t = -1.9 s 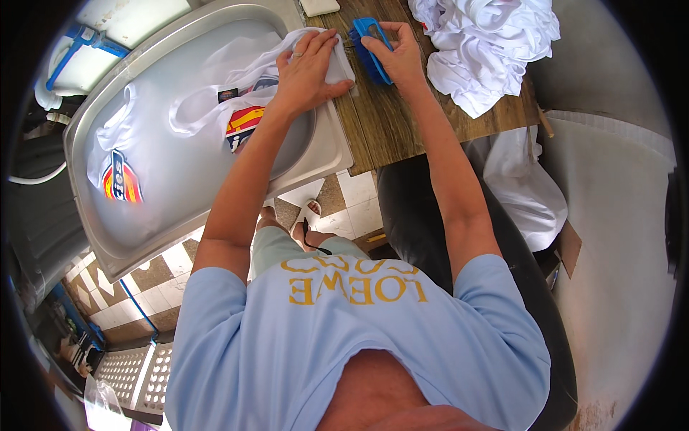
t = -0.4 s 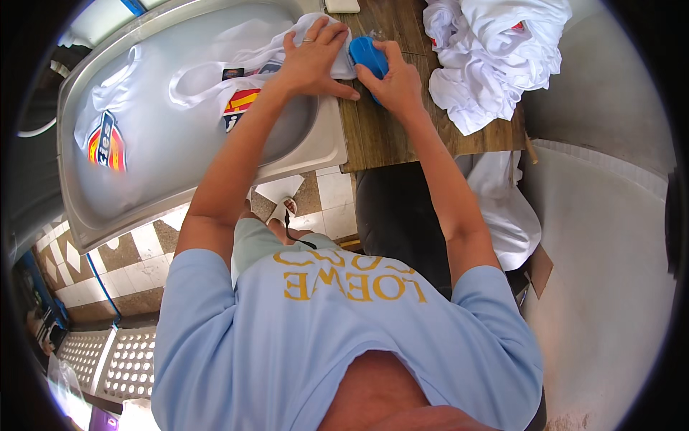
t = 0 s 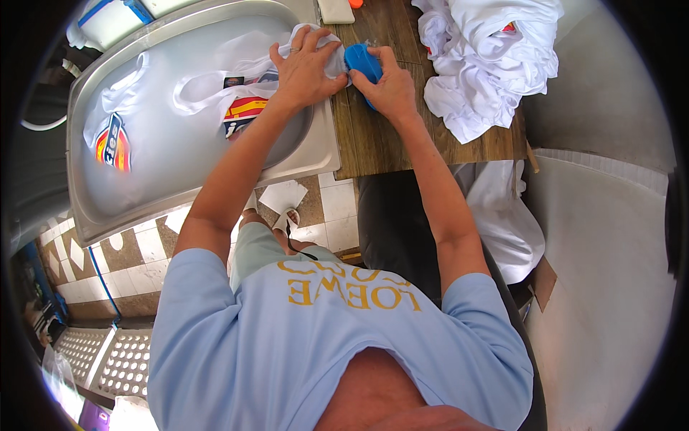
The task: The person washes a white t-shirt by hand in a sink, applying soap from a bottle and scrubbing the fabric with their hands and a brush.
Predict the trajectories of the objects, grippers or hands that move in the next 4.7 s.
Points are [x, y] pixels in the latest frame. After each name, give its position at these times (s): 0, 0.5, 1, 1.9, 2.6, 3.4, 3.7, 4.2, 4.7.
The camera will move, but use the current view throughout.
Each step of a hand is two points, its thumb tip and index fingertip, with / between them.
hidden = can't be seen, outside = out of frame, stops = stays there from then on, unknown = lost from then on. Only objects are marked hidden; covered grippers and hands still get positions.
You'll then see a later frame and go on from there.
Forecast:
blue scrub brush: [363, 67] [356, 63] [349, 39] [350, 42] [349, 59] [349, 50] [352, 77] [348, 44] [348, 41]
right hand: [354, 75]/[373, 53] [349, 69]/[364, 50] [342, 49]/[355, 28] [345, 56]/[359, 34] [343, 70]/[359, 47] [343, 60]/[357, 39] [346, 83]/[358, 58] [342, 56]/[357, 36] [341, 51]/[357, 32]

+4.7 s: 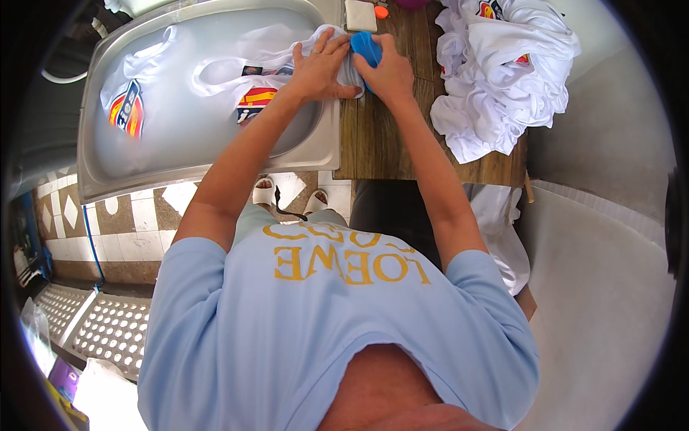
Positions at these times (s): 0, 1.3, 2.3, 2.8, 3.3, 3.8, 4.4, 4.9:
blue scrub brush: [365, 50] [380, 62] [368, 85] [363, 57] [363, 57] [368, 88] [362, 47] [359, 69]
right hand: [357, 58]/[375, 41] [373, 57]/[389, 47] [361, 94]/[374, 73] [355, 66]/[372, 47] [353, 66]/[369, 47] [360, 91]/[373, 71] [354, 55]/[369, 39] [356, 79]/[369, 59]

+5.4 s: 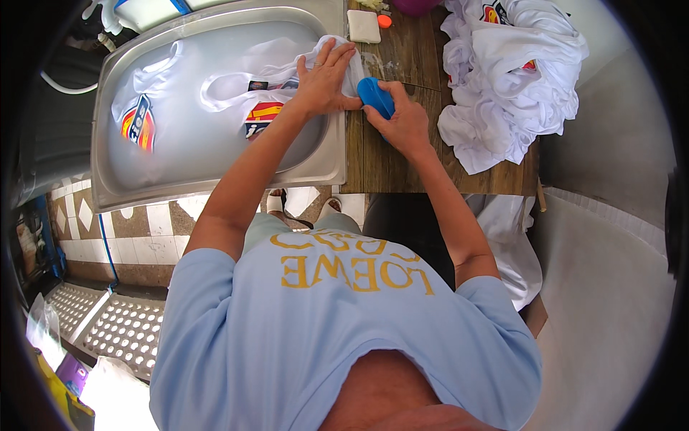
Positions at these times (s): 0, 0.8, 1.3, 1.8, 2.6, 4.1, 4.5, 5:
blue scrub brush: [376, 99] [373, 93] [368, 65] [400, 75] [408, 82] stops
wet white t-shirt with logo and black neck label: [269, 92] [270, 91] [271, 91] [270, 91] [291, 93] [249, 84] [252, 91] [246, 103]
right hand: [368, 103]/[380, 82] [367, 102]/[380, 81] [362, 77]/[378, 59] [392, 74]/[410, 64] [368, 79]/[372, 56] [271, 48]/[262, 47] [272, 40]/[257, 43] [263, 38]/[250, 49]

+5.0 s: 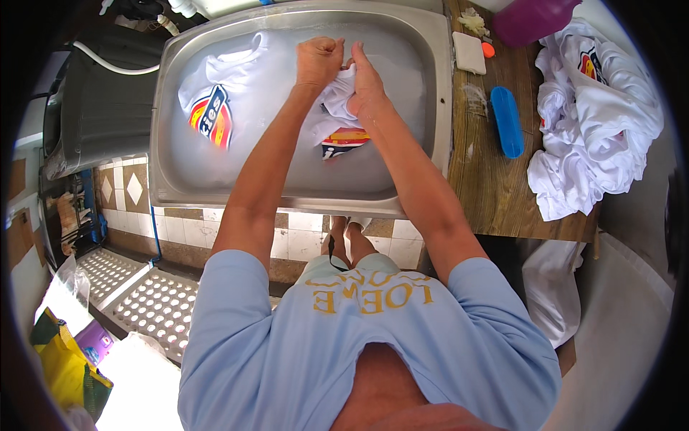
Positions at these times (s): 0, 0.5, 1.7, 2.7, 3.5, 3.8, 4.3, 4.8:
left hand: [346, 40]/[328, 54] [318, 55]/[310, 67] [336, 44]/[327, 59] [354, 48]/[351, 52] [329, 70]/[315, 72] [383, 49]/[367, 62] [395, 59]/[394, 58] [356, 37]/[353, 46]
right hand: [361, 45]/[345, 55] [356, 47]/[357, 54] [371, 44]/[354, 54] [365, 49]/[346, 58] [358, 67]/[365, 67] [358, 52]/[352, 51] [382, 50]/[368, 50] [366, 43]/[361, 59]

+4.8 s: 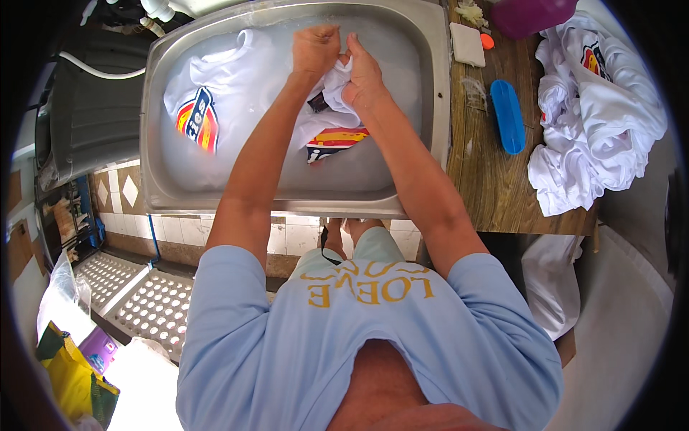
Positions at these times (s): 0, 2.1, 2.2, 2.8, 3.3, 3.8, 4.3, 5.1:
wet white t-shirt with logo and black neck label: [332, 114] [333, 120] [328, 121] [348, 103] [356, 99] [363, 103] [366, 109] [335, 89]
left hand: [342, 28]/[339, 38] [393, 58]/[386, 62] [382, 49]/[377, 52] [376, 61]/[377, 58] [385, 45]/[391, 40] [437, 35]/[435, 30] [453, 54]/[454, 47] [328, 27]/[337, 30]
right hand: [353, 34]/[348, 52] [375, 54]/[367, 49] [370, 50]/[362, 47] [423, 24]/[403, 34] [422, 34]/[400, 37] [412, 58]/[395, 41] [424, 61]/[406, 45] [371, 23]/[361, 31]

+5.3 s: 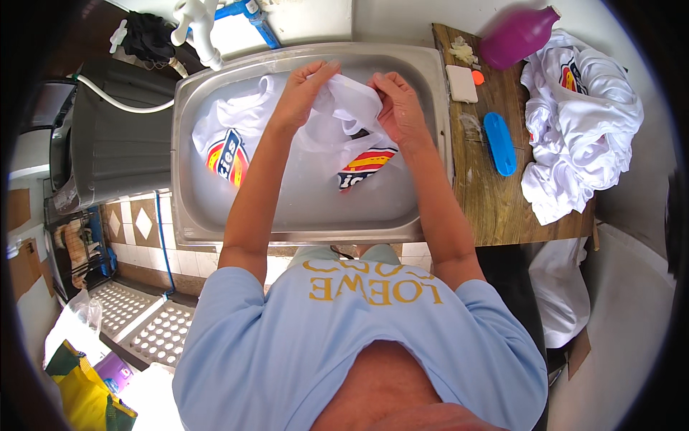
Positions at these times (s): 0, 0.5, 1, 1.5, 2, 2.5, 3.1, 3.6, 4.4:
wet white t-shirt with logo and black neck label: [351, 138] [360, 147] [360, 163] [355, 150] [359, 159] [350, 148] [359, 159] [354, 150] [364, 144]
left hand: [343, 65]/[342, 81] [392, 94]/[383, 99] [390, 94]/[388, 93] [383, 84]/[377, 86] [384, 87]/[380, 93] [366, 73]/[355, 85] [395, 94]/[393, 95] [377, 88]/[370, 91] [343, 100]/[334, 102]
right hand: [384, 70]/[379, 81] [402, 75]/[385, 92] [396, 91]/[374, 96] [391, 83]/[369, 85] [397, 87]/[379, 98] [397, 81]/[379, 97] [402, 87]/[382, 99] [399, 84]/[381, 99] [384, 103]/[388, 98]

